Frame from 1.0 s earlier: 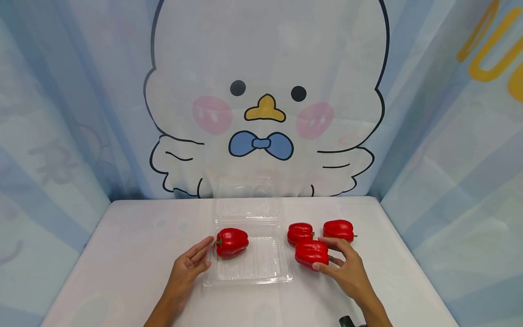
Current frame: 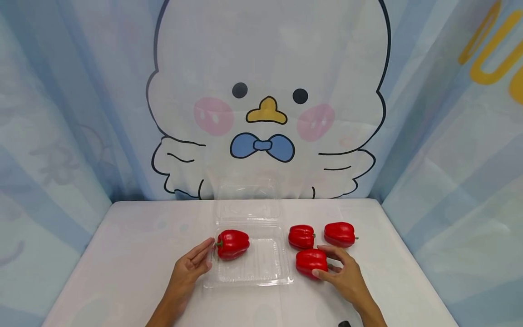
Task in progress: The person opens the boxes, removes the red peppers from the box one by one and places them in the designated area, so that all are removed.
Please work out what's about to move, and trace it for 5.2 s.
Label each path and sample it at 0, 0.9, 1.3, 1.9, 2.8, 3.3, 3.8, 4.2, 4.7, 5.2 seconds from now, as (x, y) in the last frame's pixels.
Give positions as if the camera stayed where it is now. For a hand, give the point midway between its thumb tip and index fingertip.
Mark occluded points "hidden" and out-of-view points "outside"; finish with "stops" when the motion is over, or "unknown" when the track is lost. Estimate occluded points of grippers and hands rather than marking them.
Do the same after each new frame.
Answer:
right hand: (316, 256) (321, 240) (317, 228) (296, 219) (252, 223) (240, 227) (232, 234) (231, 238) stops

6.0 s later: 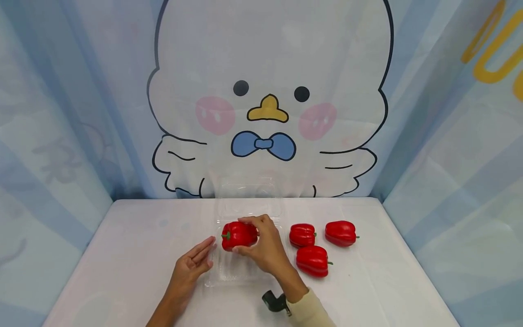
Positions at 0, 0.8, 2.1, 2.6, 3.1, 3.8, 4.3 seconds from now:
red bell pepper: (239, 236) (251, 228) (291, 223) (305, 227) (313, 230) (328, 236) (341, 242)
right hand: (239, 232) (251, 225) (293, 222) (306, 223) (316, 227) (329, 232) (342, 237)

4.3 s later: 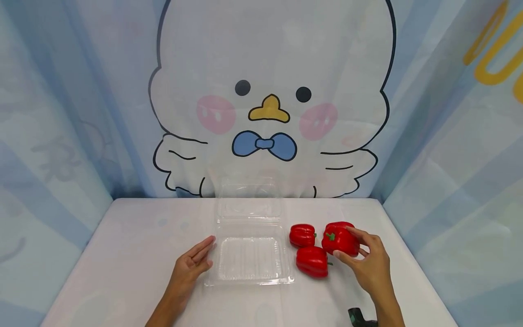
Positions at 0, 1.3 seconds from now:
red bell pepper: (341, 243) (352, 259)
right hand: (342, 238) (352, 251)

